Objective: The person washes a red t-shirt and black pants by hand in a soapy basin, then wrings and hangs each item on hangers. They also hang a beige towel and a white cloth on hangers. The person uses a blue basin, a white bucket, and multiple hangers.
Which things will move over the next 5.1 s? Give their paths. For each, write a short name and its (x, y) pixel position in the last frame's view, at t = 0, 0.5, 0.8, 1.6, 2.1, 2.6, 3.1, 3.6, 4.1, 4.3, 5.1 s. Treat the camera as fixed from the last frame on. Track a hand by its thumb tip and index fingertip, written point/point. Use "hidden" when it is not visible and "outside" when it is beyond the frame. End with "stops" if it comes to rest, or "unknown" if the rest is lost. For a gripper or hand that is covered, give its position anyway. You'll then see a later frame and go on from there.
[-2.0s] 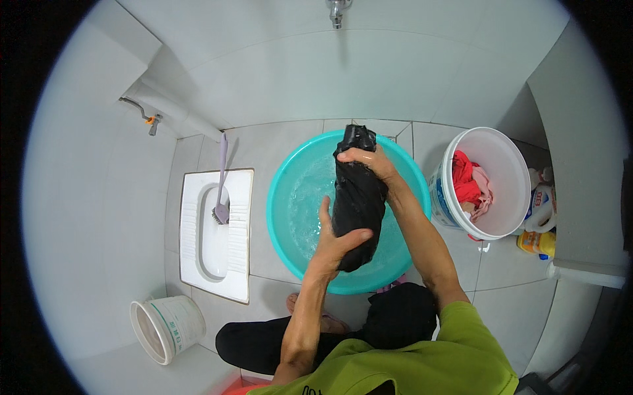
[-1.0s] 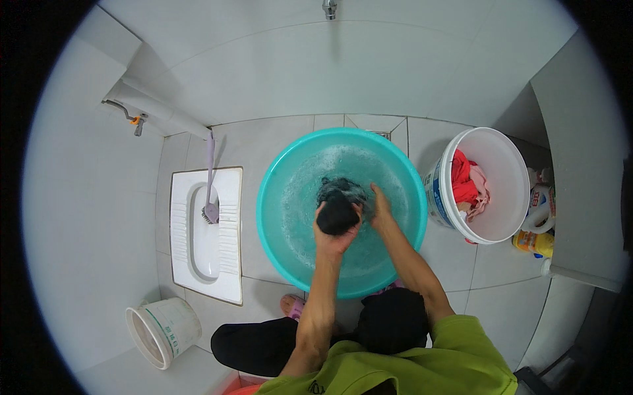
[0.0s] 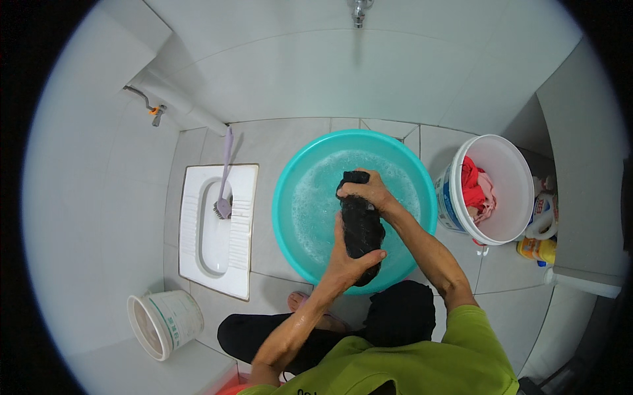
black pants: (361, 226) (345, 215) (348, 187) (369, 206) (363, 214) (365, 217) (371, 222) (348, 210) (333, 220) (354, 243) (283, 278)
white bucket with blue label: (487, 191) (487, 191) (487, 191) (487, 191) (487, 191) (487, 191) (487, 191) (487, 191) (483, 194) (483, 197) (471, 301)
left hand: (381, 251)/(341, 212) (320, 217)/(337, 194) (305, 197)/(341, 184) (388, 261)/(341, 198) (384, 257)/(351, 212) (385, 259)/(355, 216) (386, 263)/(358, 223) (336, 245)/(335, 203) (334, 240)/(329, 218) (356, 264)/(349, 242) (264, 280)/(283, 269)
right hand: (342, 190)/(347, 187) (366, 162)/(355, 155) (415, 162)/(369, 108) (352, 157)/(357, 166) (337, 182)/(350, 188) (339, 177)/(354, 192) (351, 186)/(363, 199) (369, 158)/(375, 162) (451, 217)/(466, 223) (453, 233)/(466, 236) (453, 387)/outside

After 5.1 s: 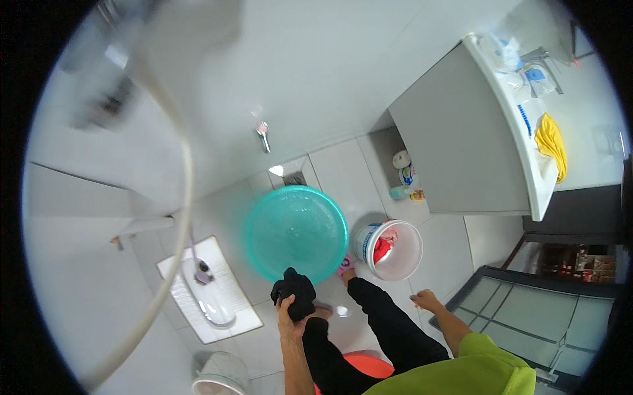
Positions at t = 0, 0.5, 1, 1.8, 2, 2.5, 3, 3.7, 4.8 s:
black pants: (295, 292) (261, 378) outside outside outside outside hidden outside outside
left hand: (291, 298)/(290, 289) (267, 381)/(253, 378) outside outside outside unknown
right hand: (410, 297)/(416, 305) (433, 297)/(439, 302) (402, 258)/(406, 254) outside outside outside outside unknown

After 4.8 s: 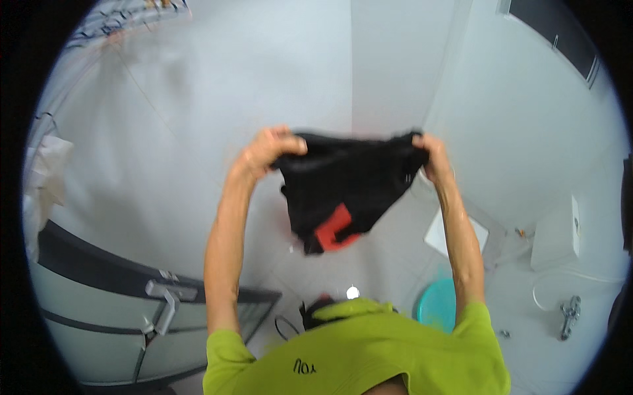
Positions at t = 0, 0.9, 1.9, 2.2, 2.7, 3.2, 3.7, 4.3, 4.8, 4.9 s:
black pants: (346, 183) (286, 232) (284, 233) (282, 236) (281, 239) (283, 239) (287, 232) (285, 226) (300, 224) (304, 225)
blue wire hanger: hidden outside hidden hidden outside outside outside (392, 222) (391, 213) (396, 191)
left hand: (303, 147)/(299, 143) (284, 181)/(281, 188) (271, 204)/(270, 202) (272, 206)/(272, 202) (273, 213)/(273, 208) (275, 212)/(276, 207) (276, 204)/(280, 201) (278, 198)/(279, 197) (297, 194)/(298, 196) (303, 195)/(304, 197)

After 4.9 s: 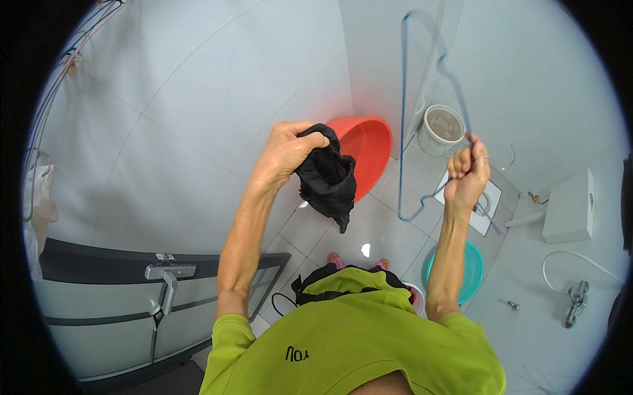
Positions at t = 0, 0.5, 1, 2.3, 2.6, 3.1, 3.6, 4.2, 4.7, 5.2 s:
black pants: (327, 178) (357, 158) (366, 162) (358, 156) (349, 138) outside outside (265, 113) stops
blue wire hanger: (435, 133) (377, 120) (392, 135) (391, 87) (369, 46) outside hidden hidden hidden hidden
blue wire hanger: hidden hidden hidden hidden hidden hidden hidden hidden outside (557, 187)
left hand: (324, 139)/(325, 143) (347, 94)/(347, 98) (278, 110)/(284, 109) (297, 96)/(289, 59) (284, 46)/(276, 61) outside (257, 136)/(257, 138) (282, 187)/(283, 192) (292, 221)/(293, 226) (319, 236)/(318, 242)
right hand: (482, 144)/(466, 135) (441, 133)/(422, 136) (419, 142)/(417, 142) (376, 63)/(398, 79) (409, 22)/(412, 6) unknown

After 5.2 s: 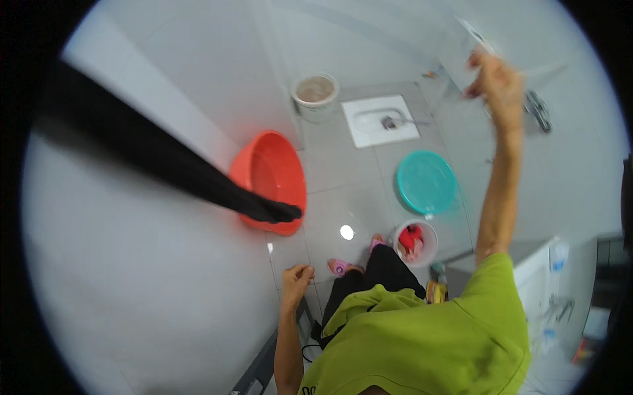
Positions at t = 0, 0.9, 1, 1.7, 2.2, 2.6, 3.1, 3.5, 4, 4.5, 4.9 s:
blue wire hanger: (460, 64) (415, 273) (415, 278) (408, 328) (449, 295) (431, 265) (424, 304) (395, 322) (414, 312) (414, 312) (419, 288)
red t-shirt with black collar: (409, 237) (409, 237) (409, 237) (402, 246) (417, 230) (426, 224) (390, 267) (380, 295) (377, 274) stops
left hand: (310, 267)/(313, 271) (421, 277)/(423, 276) (416, 279)/(417, 280) (398, 248)/(388, 243) (408, 250)/(409, 235) (411, 257)/(423, 241) (362, 278)/(353, 252) (377, 305)/(383, 283) (353, 288)/(354, 268) (342, 267)/(292, 254) (323, 274)/(312, 257)
right hand: (479, 51)/(467, 66) (432, 257)/(424, 263) (433, 266)/(427, 271) (410, 306)/(409, 307) (444, 256)/(438, 253) (450, 218)/(443, 228) (417, 265)/(410, 263) (410, 288)/(399, 273) (399, 290)/(394, 277) (393, 285)/(388, 280) (409, 262)/(404, 252)

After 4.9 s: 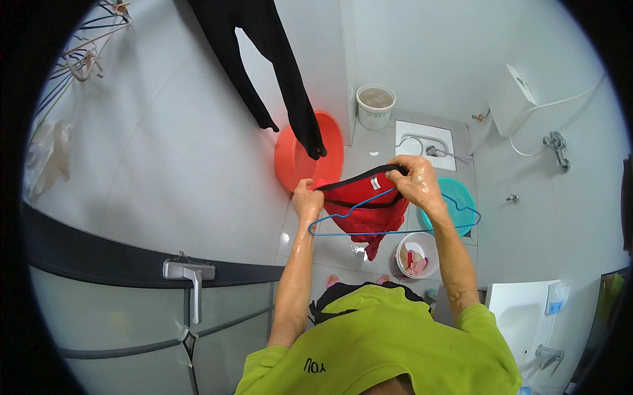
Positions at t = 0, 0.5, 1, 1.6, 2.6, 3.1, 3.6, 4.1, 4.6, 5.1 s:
blue wire hanger: (395, 212) (389, 213) (380, 221) (371, 240) (371, 220) (342, 195) (385, 168) (333, 184) (333, 197) (340, 201)
red t-shirt with black collar: (364, 207) (350, 204) (349, 217) (324, 213) (336, 222) (360, 199) (340, 214) (321, 224) (342, 217) (335, 222)
left hand: (320, 194)/(317, 179) (307, 191)/(308, 178) (307, 200)/(305, 186) (353, 225)/(352, 205) (344, 198)/(351, 175) (318, 190)/(336, 166) (364, 157)/(378, 142) (318, 165)/(300, 189) (320, 180)/(320, 184) (339, 186)/(337, 188)
right hand: (389, 174)/(388, 170) (384, 194)/(383, 182) (374, 199)/(375, 192) (368, 215)/(369, 211) (373, 203)/(369, 200) (413, 168)/(414, 168) (395, 197)/(400, 190) (362, 214)/(364, 203) (409, 195)/(402, 187) (376, 180)/(377, 177)

